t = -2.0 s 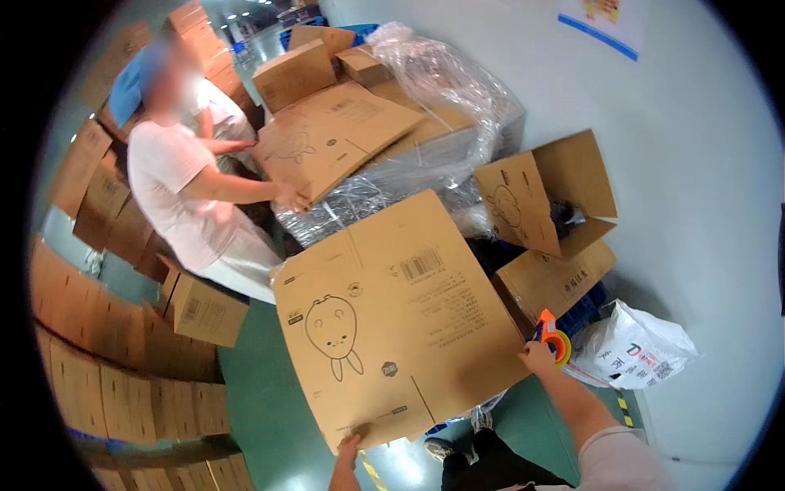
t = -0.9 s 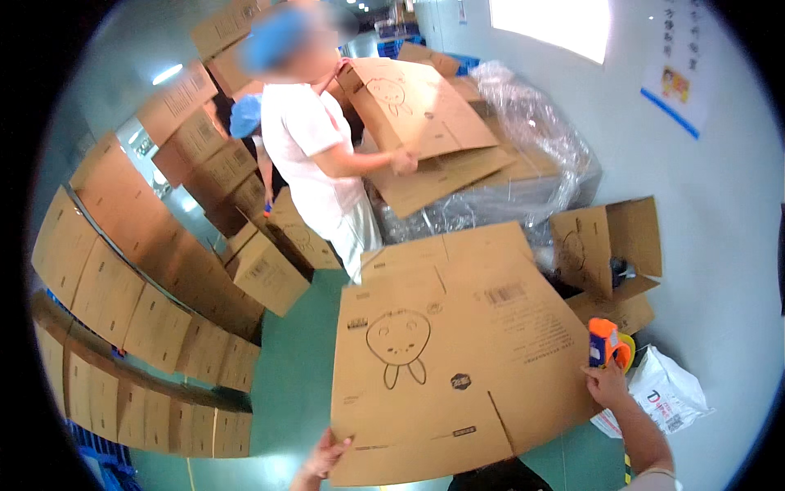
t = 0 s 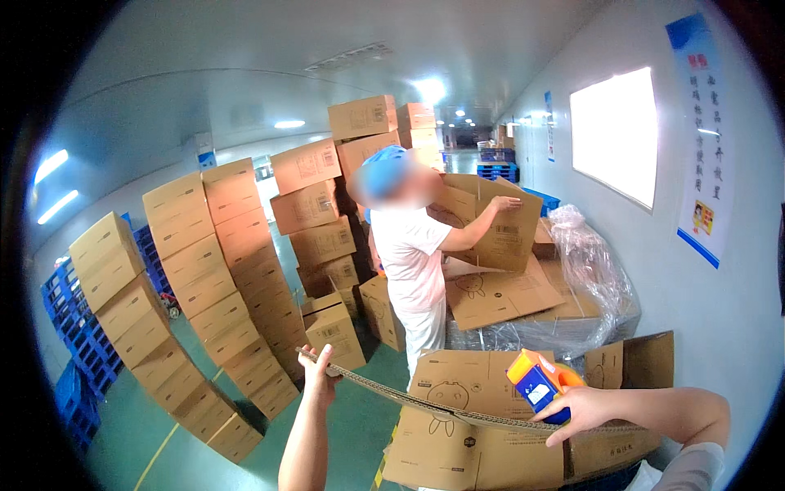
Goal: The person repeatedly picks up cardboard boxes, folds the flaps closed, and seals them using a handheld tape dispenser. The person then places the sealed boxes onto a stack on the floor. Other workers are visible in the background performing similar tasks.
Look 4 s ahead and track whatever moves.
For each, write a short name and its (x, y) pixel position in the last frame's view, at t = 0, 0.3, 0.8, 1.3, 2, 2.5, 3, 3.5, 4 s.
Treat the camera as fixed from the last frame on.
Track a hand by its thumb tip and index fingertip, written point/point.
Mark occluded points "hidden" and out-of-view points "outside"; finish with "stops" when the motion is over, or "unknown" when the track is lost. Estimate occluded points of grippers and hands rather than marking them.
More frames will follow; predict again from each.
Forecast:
orange and blue tape dispenser: (540, 383) (541, 360) (538, 235) (542, 210) (529, 358) (546, 346) (558, 346) (586, 296) (639, 294)
cardboard box with rabbit print: (454, 414) (468, 409) (492, 387) (506, 376) (487, 386) (495, 379) (502, 390) (488, 387) (532, 404)
left hand: (324, 346)/(306, 344) (326, 360)/(309, 345) (420, 378)/(394, 363) (412, 349)/(408, 362) (486, 405)/(477, 375) (403, 357)/(402, 355) (509, 461)/(485, 448) (393, 327)/(390, 353) (522, 399)/(507, 402)
right hand: (549, 443)/(534, 421) (551, 409)/(541, 393) (537, 266)/(537, 261) (535, 248)/(530, 239) (531, 415)/(518, 400) (568, 401)/(562, 393) (574, 413)/(570, 393) (580, 368)/(572, 360) (610, 326)/(608, 301)

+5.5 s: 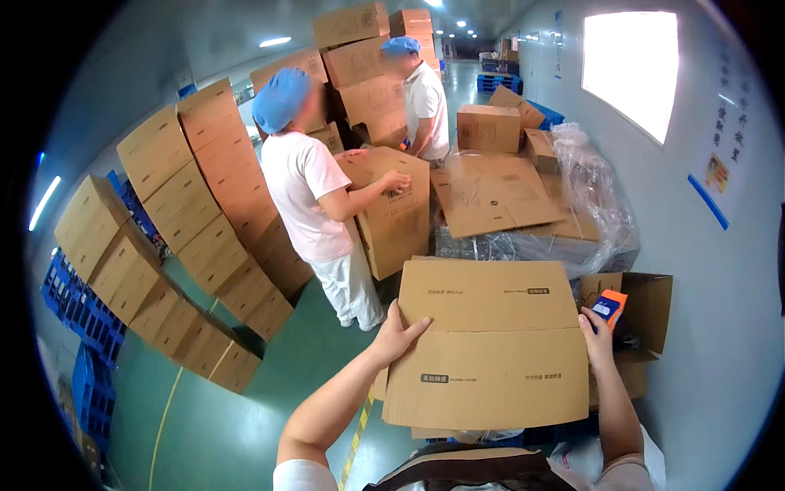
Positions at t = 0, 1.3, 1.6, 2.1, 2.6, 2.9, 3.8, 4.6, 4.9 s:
orange and blue tape dispenser: (606, 312) (501, 324) (502, 326) (525, 321) (516, 328) (516, 330) (546, 331) (617, 331) (606, 356)
cardboard box with rabbit print: (488, 344) (482, 346) (482, 346) (482, 346) (482, 346) (497, 345) (501, 350) (477, 359) (461, 351)
left hand: (427, 319)/(399, 295) (452, 314)/(467, 317) (456, 320)/(466, 325) (361, 311)/(365, 314) (389, 337)/(379, 336) (423, 354)/(413, 355) (458, 365)/(429, 309) (434, 373)/(418, 309) (429, 364)/(416, 308)
right hand: (580, 316)/(583, 310) (514, 331)/(493, 308) (514, 335)/(495, 310) (529, 333)/(514, 308) (516, 340)/(507, 319) (510, 341)/(506, 321) (541, 340)/(540, 322) (584, 353)/(582, 343) (587, 375)/(583, 368)

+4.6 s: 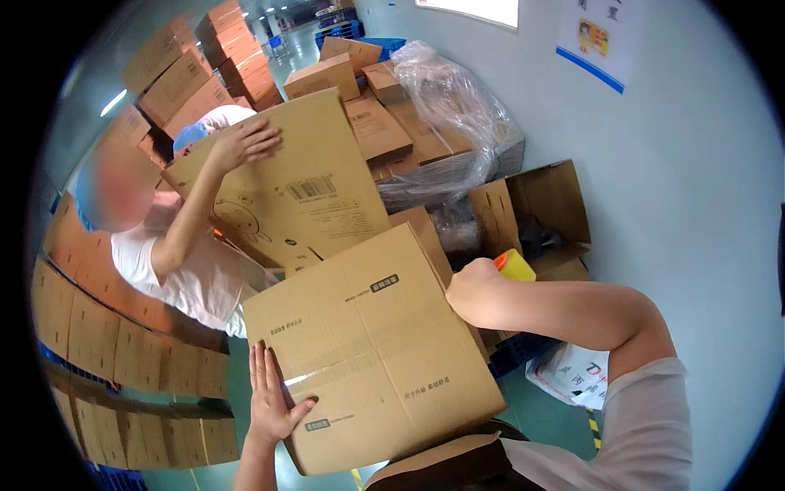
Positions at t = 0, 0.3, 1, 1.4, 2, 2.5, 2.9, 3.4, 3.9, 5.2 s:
orange and blue tape dispenser: (512, 269) (519, 285) (479, 270) (357, 420) (314, 470) (466, 349) (439, 353) (448, 350) (516, 331) (392, 306)
cardboard box with rabbit print: (368, 352) (361, 341) (367, 328) (326, 438) (285, 490) stops
cardboard box with rabbit print: (423, 239) (423, 239) (423, 239) (423, 239) (423, 239) (423, 239) (423, 239) (423, 239) (344, 312) (307, 357)
left hand: (315, 403)/(265, 350) (309, 393)/(267, 347) (291, 366)/(277, 357) outside outside (391, 486)/(381, 483) (392, 462)/(383, 460) (369, 468)/(357, 462) (331, 410)/(322, 409) (162, 364)/(158, 366)
right hand: (476, 311)/(471, 297) (503, 315)/(497, 306) (467, 296)/(456, 297) (381, 459)/(363, 438) (320, 478)/(310, 474) (456, 374)/(455, 369) (445, 374)/(443, 364) (450, 376)/(446, 364) (498, 345)/(503, 336) (455, 370)/(435, 327)

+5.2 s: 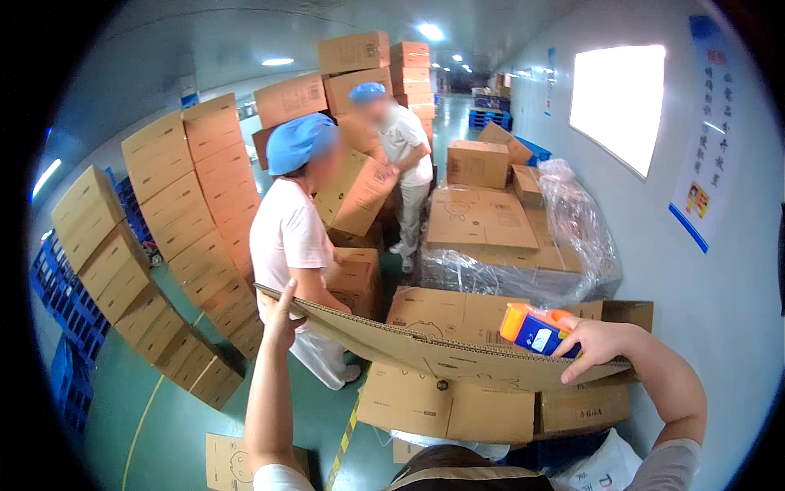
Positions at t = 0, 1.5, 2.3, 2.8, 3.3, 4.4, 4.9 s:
orange and blue tape dispenser: (540, 331) (592, 267) (504, 388) (536, 178) (583, 292) (493, 335) (495, 333)
cardboard box with rabbit print: (442, 350) (473, 325) (474, 337) (474, 342) (473, 362) stops
left hand: (288, 281)/(265, 283) (382, 319)/(387, 268) (426, 346)/(435, 347) (429, 342)/(394, 314) (406, 335)/(389, 320) (430, 347)/(403, 319) (445, 322)/(458, 332)
right hand: (567, 384)/(555, 359) (570, 294)/(568, 274) (549, 420)/(518, 400) (516, 227)/(520, 216) (554, 327)/(560, 316) (506, 333)/(489, 317) (506, 333)/(493, 324)

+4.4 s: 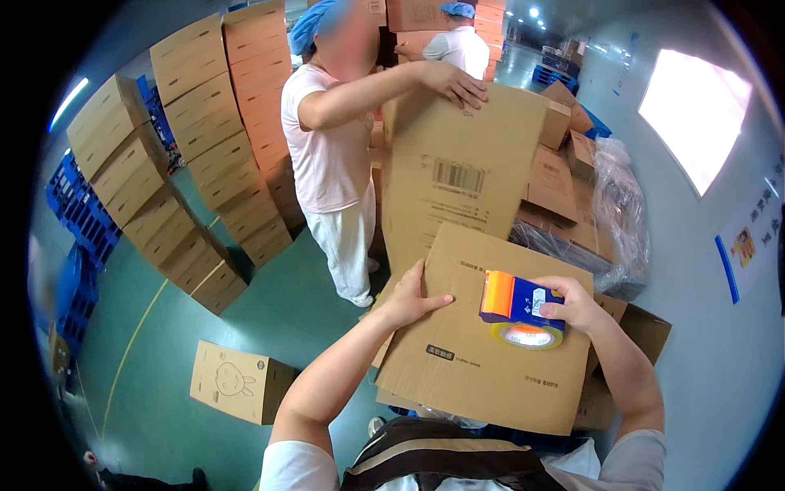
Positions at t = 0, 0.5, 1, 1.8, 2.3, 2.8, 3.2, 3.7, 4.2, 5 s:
orange and blue tape dispenser: (522, 309) (526, 308) (536, 311) (537, 317) (526, 291) (519, 314) (512, 336) (629, 342) (608, 354) (594, 331)
cardboard box with rabbit print: (491, 331) (487, 333) (487, 333) (490, 327) (461, 312) (465, 286) (492, 352) (499, 328) (511, 320) (488, 342)
left hand: (449, 299)/(427, 260) (475, 279)/(486, 293) (380, 263)/(387, 270) (429, 302)/(406, 308) (428, 285)/(447, 286) (487, 343)/(472, 282) (446, 358)/(432, 297) (441, 326)/(438, 265) (447, 320)/(443, 260) (452, 301)/(414, 290)
right hand: (538, 312)/(524, 287) (539, 313)/(525, 296) (543, 316)/(537, 303) (539, 319)/(537, 307) (549, 287)/(545, 280) (533, 307)/(530, 302) (502, 342)/(490, 321) (630, 346)/(621, 331) (576, 375)/(577, 359) (586, 339)/(591, 324)

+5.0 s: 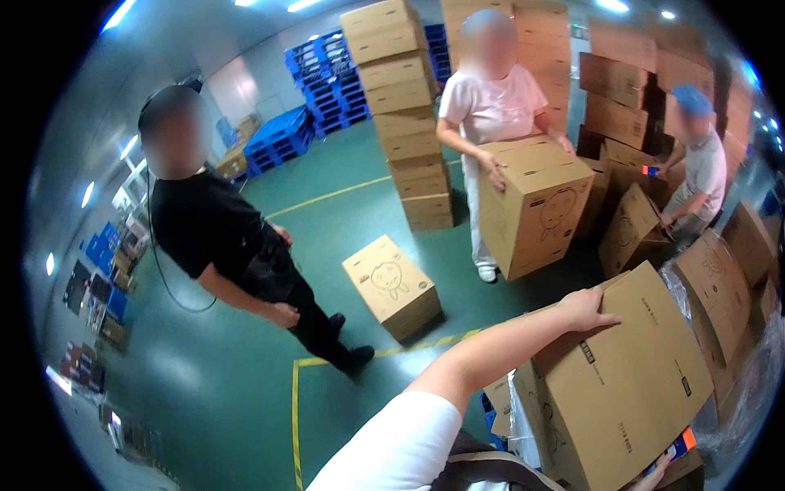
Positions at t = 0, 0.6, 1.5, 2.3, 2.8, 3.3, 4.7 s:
orange and blue tape dispenser: (676, 448) (551, 317) (470, 265) (464, 271) (423, 331) (568, 440) hidden
cardboard box with rabbit print: (613, 381) (425, 302) (375, 262) (373, 249) stops
left hand: (618, 322)/(596, 298) (365, 311)/(343, 285) (370, 300)/(361, 317) (363, 292)/(359, 291) (419, 324)/(439, 329) (462, 393)/(454, 397) (363, 242)/(326, 230)
right hand: (668, 446)/(678, 443) (514, 352)/(530, 333) (454, 261)/(461, 268) (458, 267)/(458, 262) (430, 320)/(443, 308) (542, 438)/(543, 428) (529, 363)/(529, 361)

